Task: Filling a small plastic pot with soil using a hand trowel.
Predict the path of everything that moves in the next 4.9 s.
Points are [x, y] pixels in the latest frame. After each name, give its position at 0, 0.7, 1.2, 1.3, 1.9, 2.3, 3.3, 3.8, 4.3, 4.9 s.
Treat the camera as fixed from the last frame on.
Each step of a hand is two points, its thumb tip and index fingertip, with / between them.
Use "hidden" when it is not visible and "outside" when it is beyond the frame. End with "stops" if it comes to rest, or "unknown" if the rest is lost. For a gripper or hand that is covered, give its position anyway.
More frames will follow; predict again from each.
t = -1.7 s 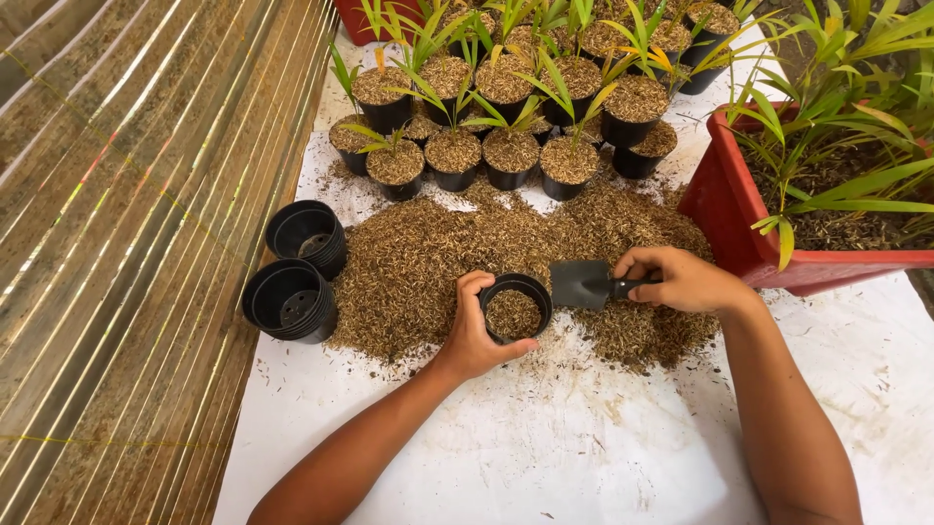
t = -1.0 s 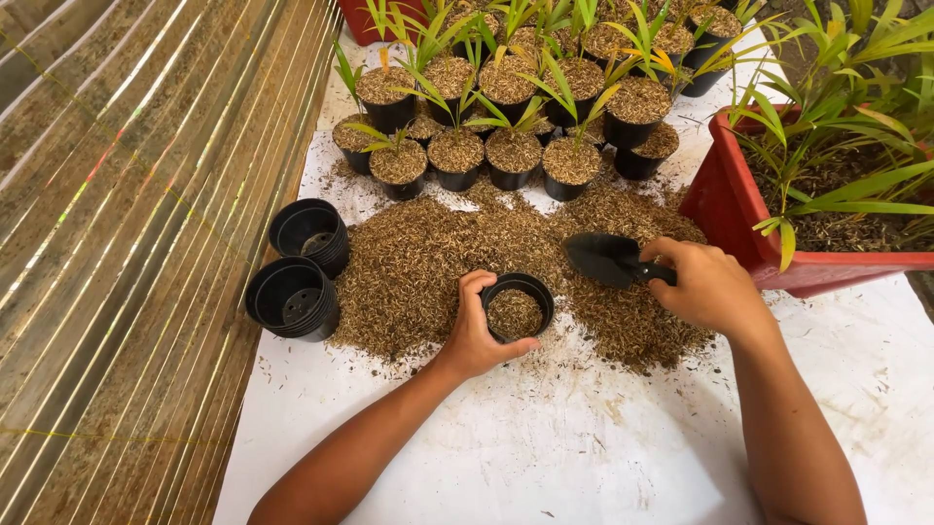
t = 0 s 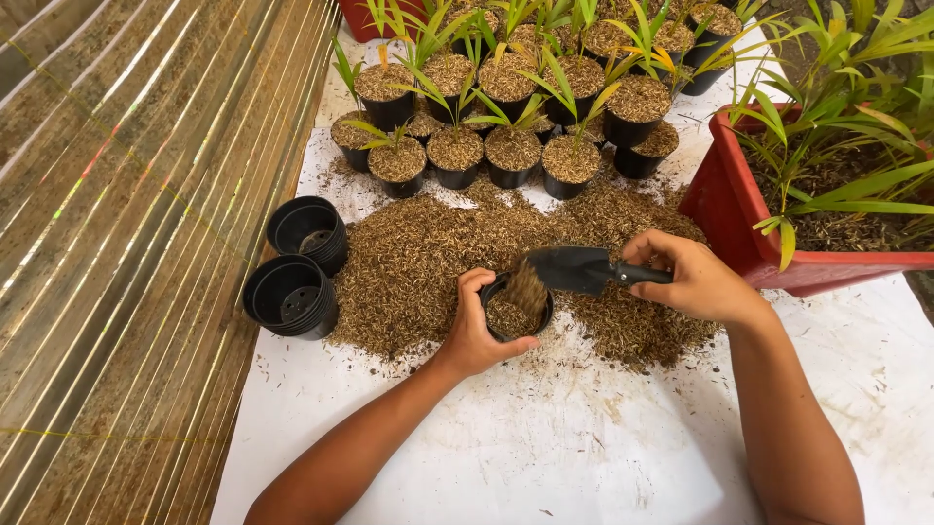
black hand trowel: [595, 271] [598, 228] [563, 260] [556, 260] [551, 267] [553, 261] [533, 274] [540, 280] [559, 267] [552, 269]
right hand: [636, 291]/[622, 263] [579, 234]/[581, 225] [545, 257]/[560, 283] [536, 257]/[553, 285] [535, 264]/[541, 282] [546, 261]/[544, 269] [531, 278]/[522, 275] [528, 282]/[532, 303] [549, 266]/[550, 282] [543, 269]/[540, 278]

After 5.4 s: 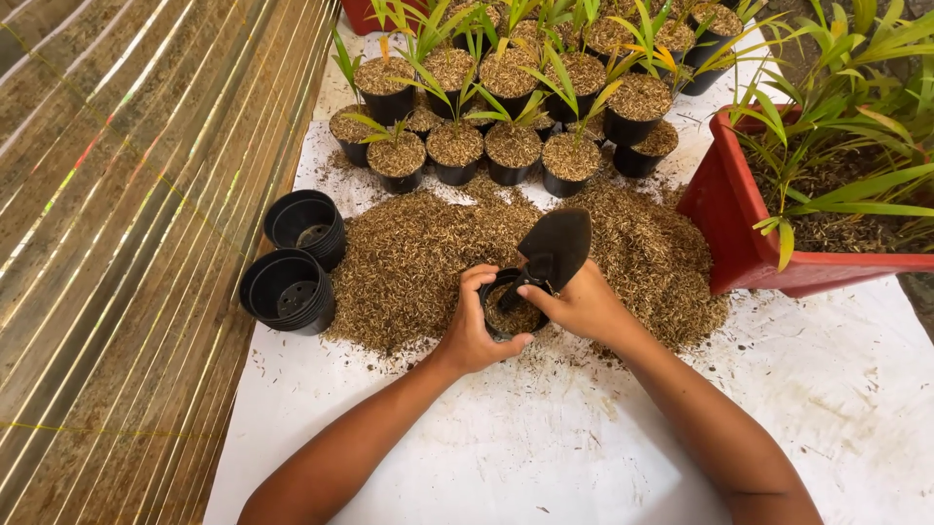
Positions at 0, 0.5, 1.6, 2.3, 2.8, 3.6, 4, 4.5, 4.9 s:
black hand trowel: [544, 262] [597, 239] [601, 268] [599, 278] [608, 256] [590, 280] [634, 221] [611, 252] [577, 246]
right hand: [521, 284]/[522, 267] [611, 267]/[619, 238] [631, 282]/[623, 262] [626, 289]/[614, 277] [635, 277]/[625, 256] [626, 295]/[607, 279] [630, 269]/[627, 245] [598, 256]/[598, 233] [556, 242]/[578, 278]

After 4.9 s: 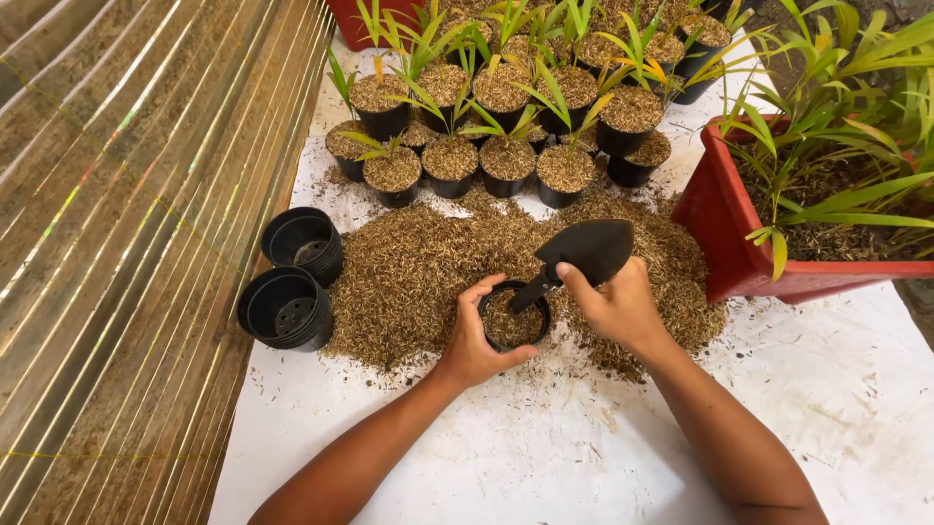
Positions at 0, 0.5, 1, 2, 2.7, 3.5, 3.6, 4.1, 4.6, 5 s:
black hand trowel: [572, 261] [559, 272] [558, 266] [565, 278] [542, 290] [597, 252] [586, 257] [590, 266] [597, 273] [591, 283]
left hand: [538, 353]/[494, 292] [534, 353]/[491, 295] [517, 349]/[494, 296] [534, 352]/[490, 298] stops
right hand: [552, 258]/[574, 293] [546, 267]/[553, 294] [547, 263]/[552, 287] [556, 271]/[559, 292] [525, 293]/[522, 285] [610, 270]/[616, 256] [603, 274]/[605, 258] [620, 280]/[614, 271] [628, 287]/[624, 269] [614, 299]/[608, 282]

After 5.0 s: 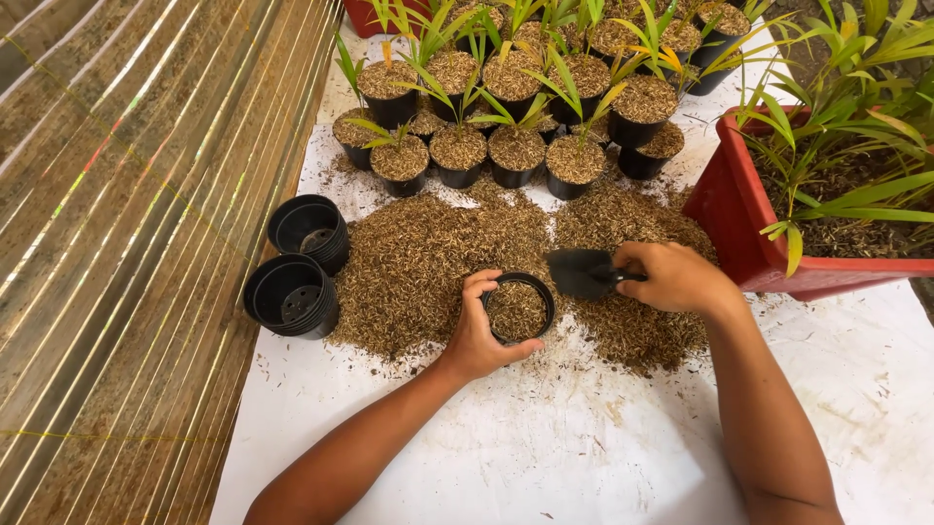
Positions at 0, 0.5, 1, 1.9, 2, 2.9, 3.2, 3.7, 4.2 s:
black hand trowel: [598, 274] [594, 263] [594, 268] [589, 259] [590, 263] [552, 278] [556, 269] [548, 274] [532, 285]
right hand: [621, 291]/[616, 273] [622, 276]/[615, 268] [628, 279]/[615, 262] [622, 271]/[613, 263] [623, 274]/[614, 267] [527, 308]/[524, 276] [533, 297]/[532, 265] [530, 312]/[524, 286] [509, 315]/[503, 284]

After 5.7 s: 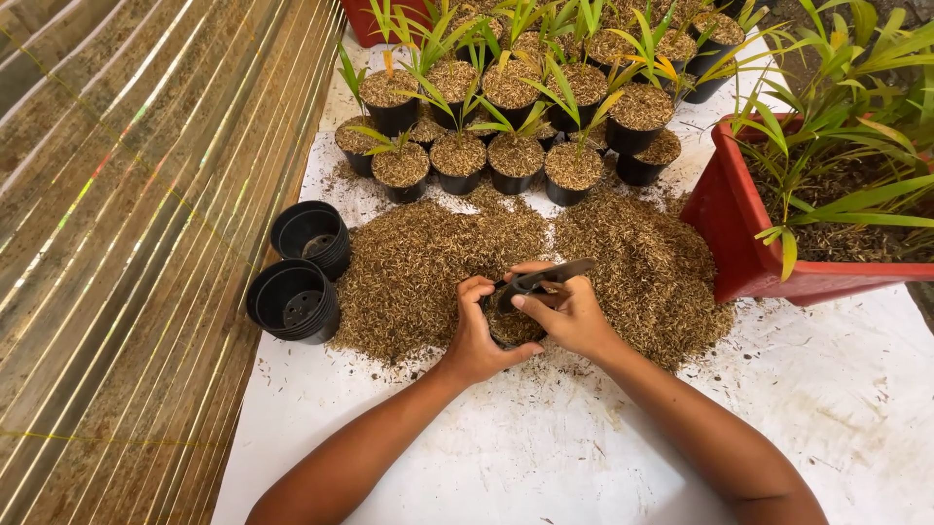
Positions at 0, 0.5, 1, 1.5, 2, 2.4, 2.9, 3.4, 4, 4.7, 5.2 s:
black hand trowel: [536, 281] [546, 277] [567, 274] [565, 262] [600, 239] [576, 270] [586, 281] [590, 290] [609, 264] [589, 272] [609, 225]
right hand: [509, 300]/[507, 271] [528, 311]/[524, 286] [535, 302]/[536, 275] [532, 285]/[534, 256] [617, 260]/[623, 242] [589, 285]/[585, 272] [621, 292]/[607, 271] [605, 309]/[603, 296] [633, 284]/[627, 262] [619, 283]/[609, 271] [579, 267]/[580, 242]

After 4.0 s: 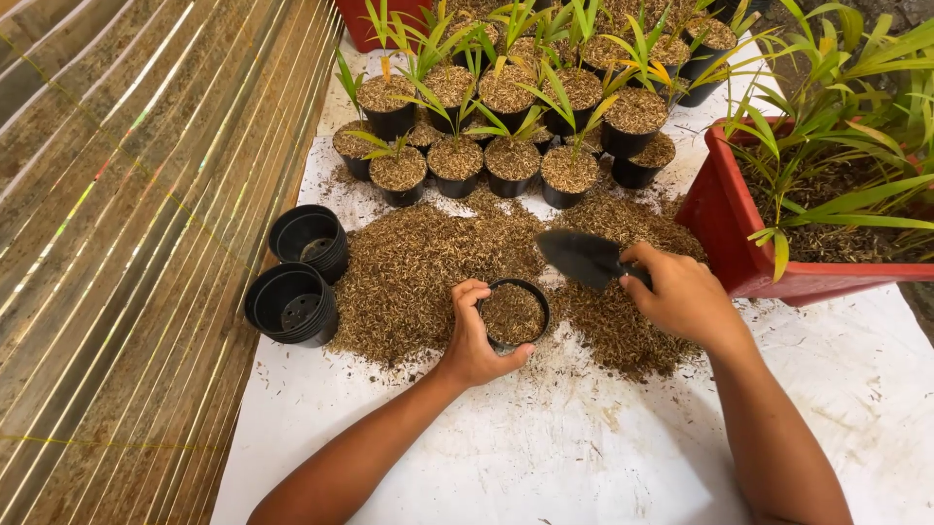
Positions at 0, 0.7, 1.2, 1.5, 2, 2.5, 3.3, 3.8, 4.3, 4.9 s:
black hand trowel: [606, 265] [587, 274] [606, 227] [549, 259] [540, 276] [564, 264] [548, 261] [567, 255] [565, 256] [553, 259]
right hand: [630, 286]/[624, 264] [616, 284]/[606, 273] [576, 269]/[577, 244] [527, 291]/[527, 261] [521, 312]/[516, 286] [540, 297]/[539, 270] [520, 287]/[523, 254] [543, 281]/[548, 252] [536, 277]/[539, 248] [531, 278]/[534, 249]

